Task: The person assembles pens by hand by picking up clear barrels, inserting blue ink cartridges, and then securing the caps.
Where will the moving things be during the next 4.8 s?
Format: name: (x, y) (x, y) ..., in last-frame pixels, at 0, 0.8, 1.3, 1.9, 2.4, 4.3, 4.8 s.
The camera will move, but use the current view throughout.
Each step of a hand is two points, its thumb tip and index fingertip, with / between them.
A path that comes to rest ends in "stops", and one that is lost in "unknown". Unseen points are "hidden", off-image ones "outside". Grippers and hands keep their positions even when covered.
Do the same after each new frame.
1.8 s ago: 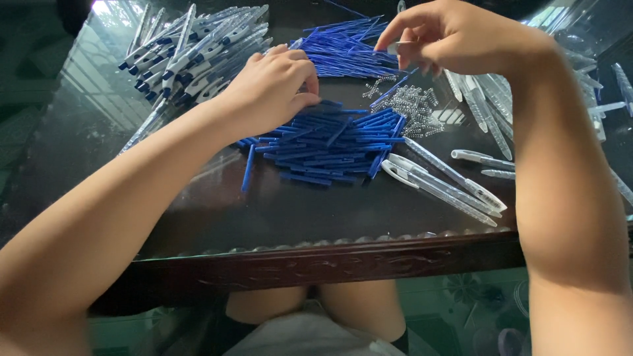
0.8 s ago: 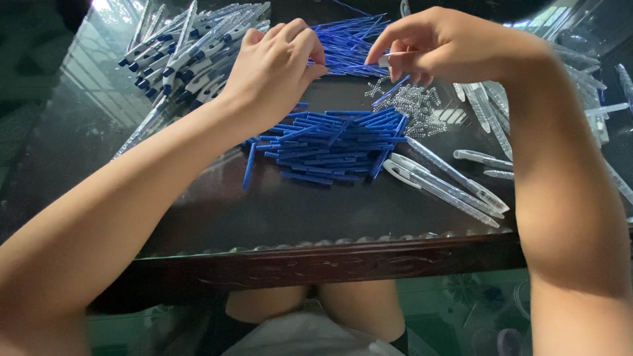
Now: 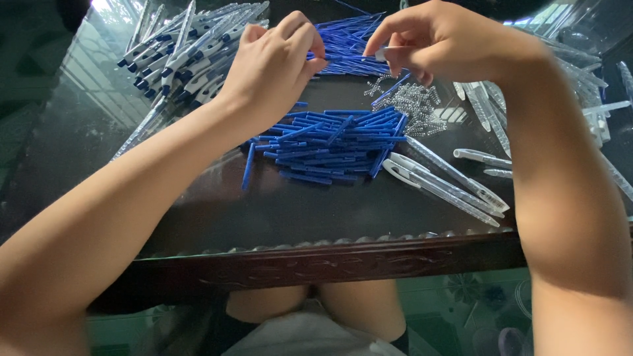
clear pen barrel with white clip: (388, 53) (376, 45) (362, 52) (362, 56) hidden hidden hidden
clear pen barrel with white clip: hidden hidden hidden hidden hidden (361, 29) (355, 56)
blue plastic pen tube: (312, 55) (334, 50) (325, 55) (325, 60) hidden hidden hidden
thin blue ink cartridge: (344, 57) (392, 44) (380, 52) (379, 55) hidden hidden hidden
left hand: (322, 58)/(318, 52) (318, 68)/(335, 37) (335, 59)/(307, 51) (345, 66)/(319, 48) (174, 44)/(191, 36) (342, 68)/(334, 61) (347, 78)/(318, 48)
right hand: (400, 64)/(368, 60) (358, 66)/(342, 39) (348, 68)/(325, 38) (348, 76)/(324, 33) (434, 41)/(439, 27) (422, 15)/outside (365, 82)/(361, 71)

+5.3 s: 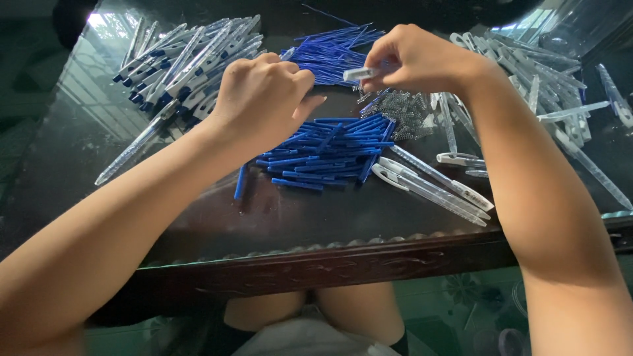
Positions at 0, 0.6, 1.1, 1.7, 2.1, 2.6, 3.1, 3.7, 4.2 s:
clear pen barrel with white clip: (362, 73) (349, 60) (351, 56) (340, 67) (336, 32) (379, 38) (371, 50) (404, 28) (399, 32)
left hand: (320, 94)/(291, 95) (311, 57)/(311, 63) (305, 49)/(304, 51) (316, 67)/(320, 60) (305, 40)/(312, 11) (277, 114)/(282, 103) (287, 94)/(288, 79) (277, 72)/(291, 53) (281, 75)/(295, 55)
right hand: (367, 91)/(367, 88) (349, 78)/(330, 60) (346, 74)/(326, 58) (338, 83)/(319, 75) (343, 51)/(328, 52) (352, 65)/(363, 56) (358, 66)/(368, 62) (382, 47)/(370, 44) (375, 52)/(368, 51)

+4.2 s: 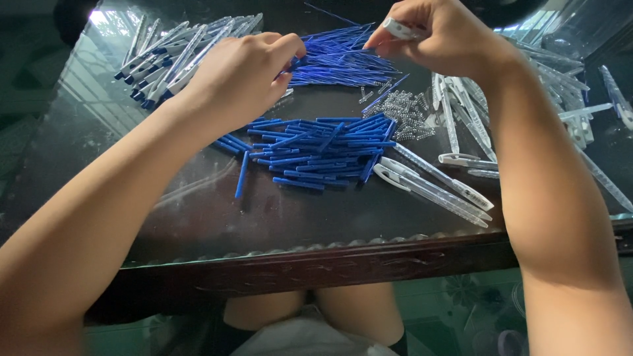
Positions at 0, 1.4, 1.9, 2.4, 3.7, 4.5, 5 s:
clear pen barrel with white clip: (402, 30) (400, 30) (394, 41) (386, 47) (354, 45) (352, 48) (333, 41)
blue plastic pen tube: (294, 63) (300, 66) (282, 55) (282, 59) (310, 58) hidden hidden
thin blue ink cartridge: (336, 54) (334, 57) (332, 48) (337, 50) (374, 41) (370, 44) hidden
left hand: (283, 72)/(297, 52) (298, 69)/(304, 62) (302, 49)/(298, 70) (304, 50)/(297, 73) (310, 61)/(298, 55) (315, 51)/(320, 94) (271, 35)/(265, 41)
right hand: (377, 49)/(371, 49) (373, 52)/(367, 48) (382, 68)/(372, 51) (388, 66)/(367, 48) (342, 52)/(344, 41) (337, 57)/(340, 49) (345, 74)/(338, 22)

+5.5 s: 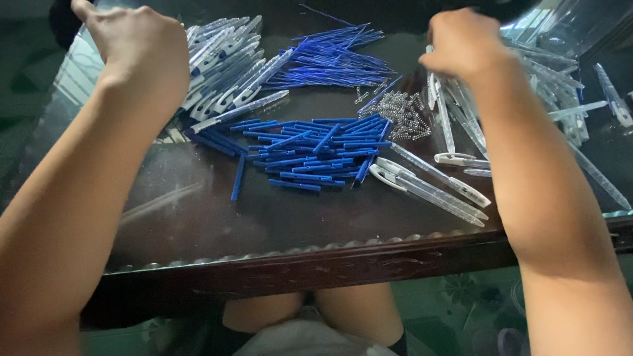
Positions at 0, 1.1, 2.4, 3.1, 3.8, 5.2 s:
clear pen barrel with white clip: hidden (371, 75) (350, 55) (333, 55) (372, 58) (378, 65)
left hand: (158, 87)/(161, 52) (290, 70)/(257, 78) (318, 61)/(313, 64) (330, 65)/(299, 74) (304, 123)/(296, 118) (306, 112)/(309, 97)
right hand: (425, 58)/(439, 53) (365, 98)/(361, 93) (348, 80)/(324, 63) (353, 72)/(325, 70) (355, 72)/(364, 64) (369, 89)/(360, 84)

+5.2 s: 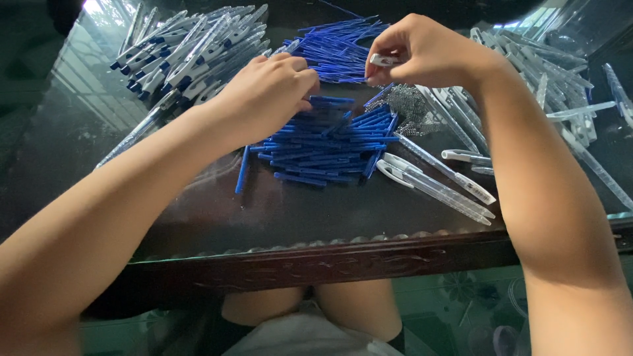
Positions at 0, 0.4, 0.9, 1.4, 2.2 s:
clear pen barrel with white clip: (385, 60) (386, 64) (383, 63) (384, 59) (370, 57)
blue plastic pen tube: (329, 100) (319, 89) (312, 85) (307, 83) (323, 77)
left hand: (311, 106)/(313, 92) (306, 92)/(308, 85) (307, 87)/(307, 80) (301, 83)/(304, 77) (321, 86)/(326, 72)
right hand: (375, 84)/(366, 80) (374, 89)/(364, 85) (369, 88)/(361, 83) (367, 86)/(362, 80) (354, 85)/(344, 77)

